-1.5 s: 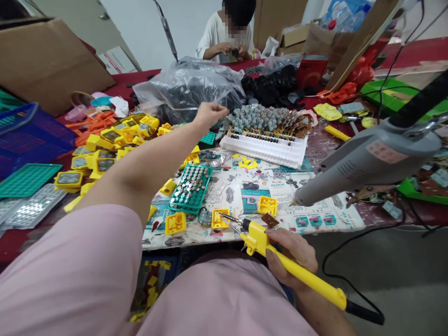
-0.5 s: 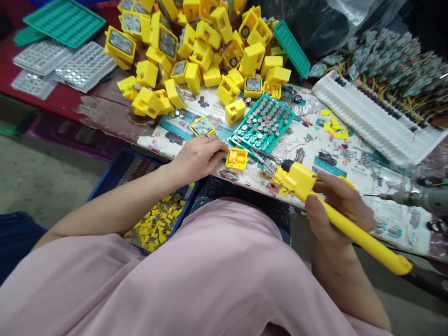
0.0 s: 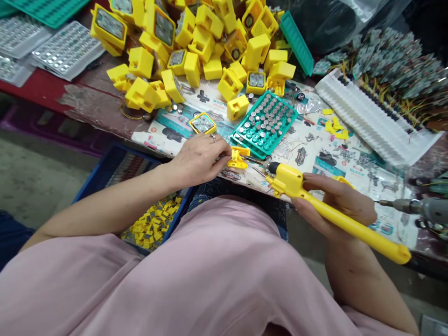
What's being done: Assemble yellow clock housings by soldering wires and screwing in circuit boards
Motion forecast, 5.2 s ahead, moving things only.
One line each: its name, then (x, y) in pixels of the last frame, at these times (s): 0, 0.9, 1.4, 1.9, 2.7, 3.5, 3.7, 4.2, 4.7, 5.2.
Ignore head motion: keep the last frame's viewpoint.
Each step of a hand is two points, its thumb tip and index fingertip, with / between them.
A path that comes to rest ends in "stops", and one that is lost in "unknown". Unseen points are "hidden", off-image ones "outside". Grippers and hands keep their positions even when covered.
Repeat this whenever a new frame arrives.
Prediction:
yellow soldering iron: (318, 205) (320, 209) (302, 214) (313, 212) (314, 212) (313, 208) (317, 211) (298, 211) (304, 216) (309, 221)
open yellow clock housing: (238, 158) (242, 162) (243, 163) (244, 163) (243, 162) (243, 163) (241, 166) (244, 165) (246, 166) (247, 166)
left hand: (227, 155)/(226, 156) (235, 152)/(232, 153) (238, 149)/(232, 152) (238, 149)/(231, 152) (236, 152)/(232, 153) (236, 151)/(231, 154) (232, 155)/(229, 156) (235, 155)/(231, 157) (234, 162)/(230, 167) (236, 163)/(231, 167)
right hand: (289, 196)/(300, 177) (291, 201)/(308, 191) (271, 199)/(283, 200) (289, 198)/(296, 199) (289, 197)/(301, 181) (286, 192)/(293, 176) (288, 200)/(305, 184) (272, 199)/(285, 200) unknown

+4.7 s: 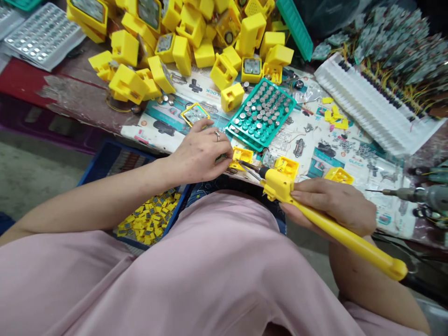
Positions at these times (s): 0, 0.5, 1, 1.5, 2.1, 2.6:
yellow soldering iron: (302, 209) (308, 214) (323, 201) (322, 200) (328, 199) (320, 207)
left hand: (230, 156)/(227, 161) (233, 157)/(227, 161) (231, 159)/(227, 160) (228, 148)/(230, 152) stops

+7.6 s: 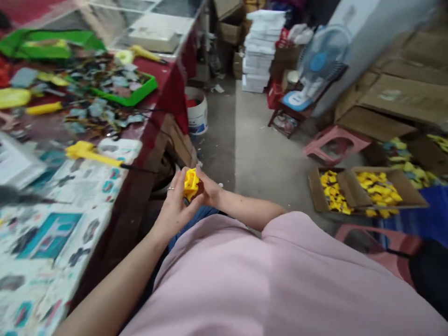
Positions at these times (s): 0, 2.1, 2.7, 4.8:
left hand: (201, 195)/(187, 168) (192, 258)/(189, 248) outside unknown

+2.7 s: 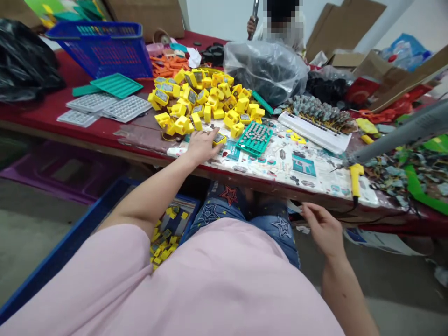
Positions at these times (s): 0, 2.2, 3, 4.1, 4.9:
grey electric screwdriver: (406, 136) (406, 136) (406, 136) (379, 108) (363, 103)
yellow clock housing with circuit board: (219, 140) (220, 134) (257, 158) (276, 163) (278, 161)
left hand: (221, 144)/(217, 128) (214, 129)/(225, 132) (251, 163)/(257, 151) (270, 170)/(278, 157) (383, 103)/(387, 85)
right hand: (305, 210)/(303, 206) (249, 198)/(251, 197) (356, 180)/(356, 182) (320, 141)/(330, 129) (314, 134)/(319, 123)

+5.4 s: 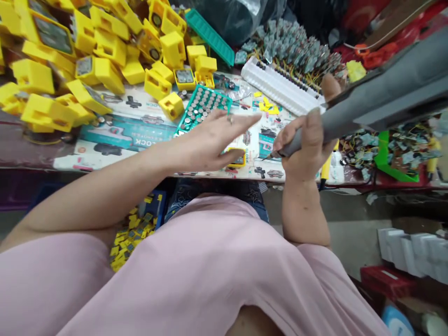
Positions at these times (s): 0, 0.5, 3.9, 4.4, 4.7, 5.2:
grey electric screwdriver: (371, 101) (344, 112) (364, 109) (367, 101) (375, 117) (382, 143)
yellow clock housing with circuit board: (237, 158) (239, 158) (242, 157) (247, 158) (254, 158) (248, 155)
left hand: (248, 152)/(267, 118) (239, 167)/(251, 135) (239, 161)/(239, 155) (241, 157)/(246, 149) (247, 158)/(254, 152) (241, 158)/(252, 141)
right hand: (309, 111)/(327, 76) (265, 111)/(272, 83) (315, 108)/(316, 82) (317, 108)/(317, 103) (332, 130)/(381, 107) (243, 161)/(247, 135)

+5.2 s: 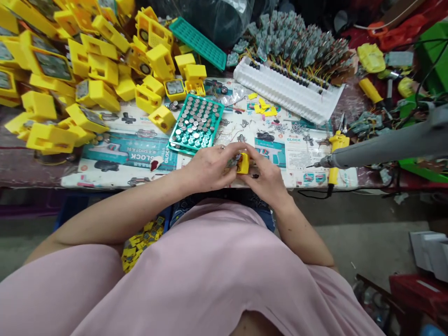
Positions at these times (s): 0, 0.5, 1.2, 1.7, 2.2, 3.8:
grey electric screwdriver: (399, 147) (399, 147) (399, 147) (399, 147) (399, 147) (352, 133)
yellow clock housing with circuit board: (242, 163) (242, 166) (241, 129) (238, 126) stops
yellow clock housing with circuit board: (162, 119) (162, 119) (162, 119) (174, 135) (205, 162) (231, 172)
left hand: (234, 167)/(246, 148) (222, 160)/(231, 150) (155, 126)/(148, 104) (156, 137)/(170, 138) (195, 163)/(203, 159) (231, 188)/(231, 158)
right hand: (238, 170)/(241, 142) (239, 173)/(244, 153) (235, 137)/(250, 122) (221, 151)/(218, 133) (206, 176)/(198, 146) (309, 162)/(301, 107)

